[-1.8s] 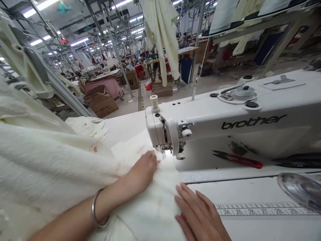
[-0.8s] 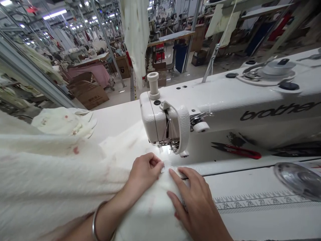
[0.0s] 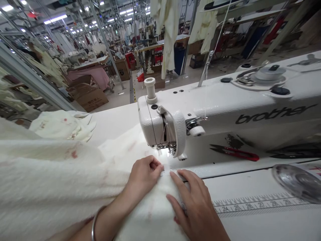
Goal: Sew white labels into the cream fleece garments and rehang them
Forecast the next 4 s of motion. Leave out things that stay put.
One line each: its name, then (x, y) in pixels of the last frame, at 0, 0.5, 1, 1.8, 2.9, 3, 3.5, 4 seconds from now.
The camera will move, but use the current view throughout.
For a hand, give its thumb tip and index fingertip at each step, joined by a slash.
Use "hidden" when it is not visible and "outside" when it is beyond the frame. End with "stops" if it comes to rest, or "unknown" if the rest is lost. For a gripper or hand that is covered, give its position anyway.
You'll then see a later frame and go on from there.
cream fleece garment with pink print: (80, 181) (79, 181) (79, 182) (75, 182) (75, 180) (75, 180) (77, 179) (75, 170)
small white label: (165, 170) (165, 171) (165, 171) (165, 171) (165, 172) (164, 172) (165, 170) (156, 157)
left hand: (161, 166)/(160, 169) (161, 166)/(160, 170) (160, 166)/(159, 170) (162, 195)/(167, 176) (161, 195)/(170, 175) (161, 195)/(170, 175) (161, 195)/(168, 177) (151, 180)/(158, 164)
right hand: (172, 194)/(171, 175) (173, 192)/(170, 174) (175, 191)/(171, 174) (175, 191)/(171, 175) (175, 192)/(171, 175) (175, 192)/(172, 175) (182, 171)/(174, 160) unknown

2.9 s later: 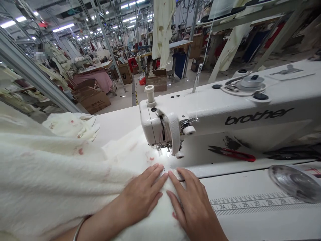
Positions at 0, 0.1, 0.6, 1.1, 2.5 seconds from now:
cream fleece garment with pink print: (83, 175) (83, 175) (84, 175) (82, 167) (81, 160)
small white label: (165, 171) (164, 171) (165, 169) (156, 157) (156, 151)
left hand: (161, 193)/(169, 174) (161, 193)/(170, 174) (161, 192)/(168, 176) (152, 178)/(159, 164) (151, 167)/(157, 155)
right hand: (174, 189)/(171, 174) (174, 189)/(171, 173) (181, 170)/(174, 160) unknown

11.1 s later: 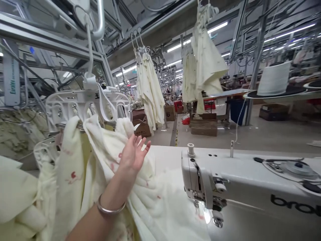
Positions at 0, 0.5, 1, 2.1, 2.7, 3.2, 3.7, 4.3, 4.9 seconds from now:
cream fleece garment with pink print: (140, 184) (140, 184) (140, 184) (128, 174) (131, 171) (136, 179) stops
small white label: hidden hidden outside (182, 208) (193, 224) (201, 236) (203, 237) (200, 234) (202, 238)
left hand: (134, 133)/(137, 135) (134, 127)/(136, 125) outside (181, 206)/(179, 213) (182, 205)/(183, 210) (197, 231)/(196, 235) (198, 231)/(197, 237) (188, 233)/(197, 229) outside

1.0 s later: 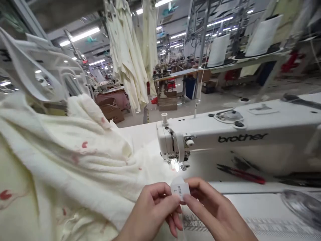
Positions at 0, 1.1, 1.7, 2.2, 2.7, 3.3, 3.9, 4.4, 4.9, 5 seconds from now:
cream fleece garment with pink print: (95, 161) (100, 163) (104, 160) (112, 166) (113, 166) (111, 166) stops
small white label: (180, 190) (162, 172) (170, 180) (175, 184) (177, 185) (175, 184) (176, 186) (178, 186) (178, 185) (176, 184)
left hand: (186, 199)/(178, 214) (161, 171)/(160, 177) (159, 169)/(161, 173) (172, 183)/(172, 186) (173, 182)/(172, 186) (167, 187)/(173, 181) (173, 213)/(181, 191) (173, 212)/(179, 192) stops
right hand: (188, 195)/(183, 194) (182, 219)/(174, 207) (177, 200)/(180, 213) (181, 209)/(182, 189) (181, 209)/(181, 190) (181, 209)/(181, 191) (182, 208)/(182, 191) (182, 208)/(182, 190) (191, 182)/(183, 175) unknown

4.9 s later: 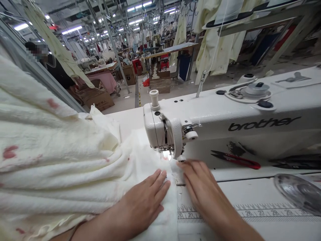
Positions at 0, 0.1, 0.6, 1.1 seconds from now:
cream fleece garment with pink print: (80, 167) (81, 166) (80, 164) (83, 160)
small white label: (168, 176) (167, 175) (160, 161) (159, 158)
left hand: (166, 207)/(170, 184) (165, 205)/(169, 182) (156, 188)/(162, 168) (152, 182)/(159, 163)

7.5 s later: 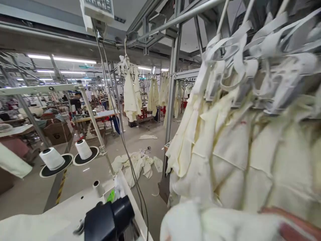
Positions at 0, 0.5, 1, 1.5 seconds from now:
cream fleece garment with pink print: hidden (155, 131) (145, 117) (123, 101)

